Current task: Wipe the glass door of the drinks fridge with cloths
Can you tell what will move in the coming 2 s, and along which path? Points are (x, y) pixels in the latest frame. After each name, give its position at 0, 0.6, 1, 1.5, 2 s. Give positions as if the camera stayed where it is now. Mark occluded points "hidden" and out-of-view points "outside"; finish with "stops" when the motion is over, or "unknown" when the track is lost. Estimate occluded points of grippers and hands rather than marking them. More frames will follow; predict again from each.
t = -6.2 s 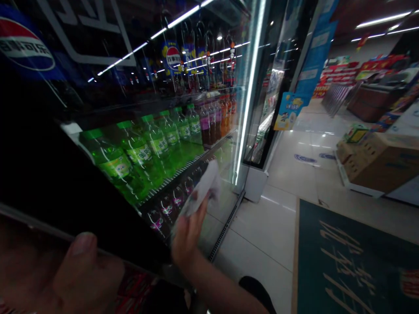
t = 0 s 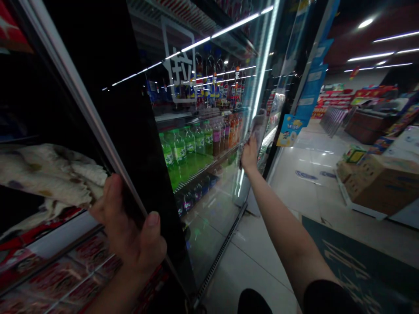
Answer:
glass fridge door: hidden (197, 144) (200, 127) stops
grey dotted cloth: hidden (178, 202) (114, 291) hidden hidden

